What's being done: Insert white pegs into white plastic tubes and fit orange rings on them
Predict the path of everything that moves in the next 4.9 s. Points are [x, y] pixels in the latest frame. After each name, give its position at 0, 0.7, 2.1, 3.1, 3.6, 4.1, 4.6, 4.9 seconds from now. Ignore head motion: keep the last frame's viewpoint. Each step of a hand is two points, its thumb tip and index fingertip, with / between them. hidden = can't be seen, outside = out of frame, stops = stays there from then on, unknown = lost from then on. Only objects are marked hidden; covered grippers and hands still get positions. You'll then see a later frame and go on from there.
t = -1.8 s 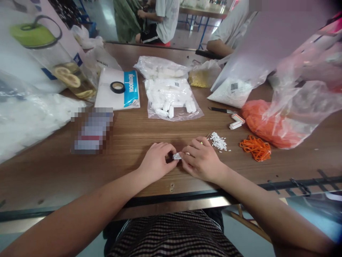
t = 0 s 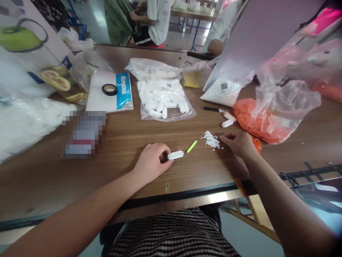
right hand: [220, 137]/[221, 139] [173, 155]/[175, 158] [176, 158]/[175, 159] [221, 136]/[221, 139] [222, 134]/[220, 135] [216, 134]/[218, 135] [174, 154]/[176, 158] [175, 155]/[175, 159]

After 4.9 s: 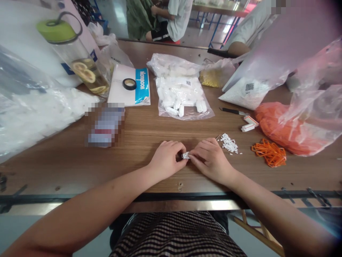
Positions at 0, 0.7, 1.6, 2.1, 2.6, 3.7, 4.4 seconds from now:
right hand: [192, 155]/[191, 159] [226, 137]/[223, 140] [237, 141]/[236, 141] [224, 141]/[224, 142] [194, 153]/[193, 156] [203, 155]/[198, 154] [242, 154]/[241, 157]

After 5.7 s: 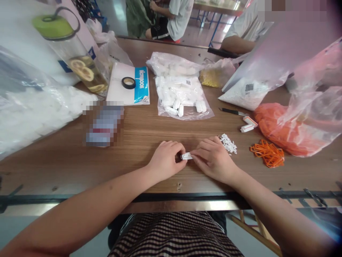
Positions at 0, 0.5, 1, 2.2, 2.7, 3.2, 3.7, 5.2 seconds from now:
right hand: [194, 154]/[192, 157] [192, 159]/[193, 161] [238, 142]/[235, 143] [237, 142]/[235, 144] [196, 154]/[195, 159] [194, 156]/[192, 157] [195, 159]/[192, 159] [195, 153]/[195, 156]

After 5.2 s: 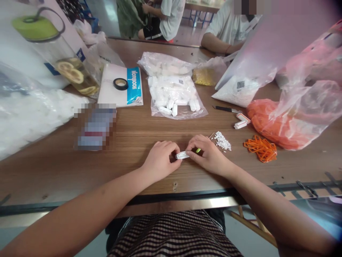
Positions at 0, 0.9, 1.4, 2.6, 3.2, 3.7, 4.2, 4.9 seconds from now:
right hand: [189, 152]/[190, 155] [217, 144]/[214, 145] [233, 150]/[231, 153] [192, 150]/[193, 154] [192, 154]/[190, 155] [202, 150]/[198, 150] [231, 144]/[229, 145] [197, 151]/[198, 154]

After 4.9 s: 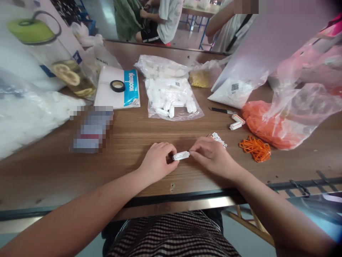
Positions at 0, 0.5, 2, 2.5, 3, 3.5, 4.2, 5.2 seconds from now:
right hand: [193, 152]/[194, 155] [189, 154]/[188, 157] [232, 143]/[228, 143] [230, 143]/[228, 144] [229, 143]/[229, 146] [208, 146]/[208, 149] [189, 153]/[189, 157] [228, 146]/[227, 147]

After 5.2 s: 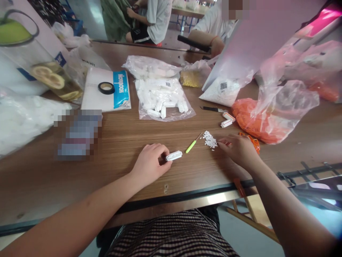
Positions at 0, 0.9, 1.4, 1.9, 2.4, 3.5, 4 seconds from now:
right hand: [220, 144]/[219, 145] [219, 141]/[218, 143] [220, 142]/[221, 145] [181, 153]/[182, 156] [178, 154]/[180, 157] [192, 153]/[188, 153] [220, 144]/[218, 146]

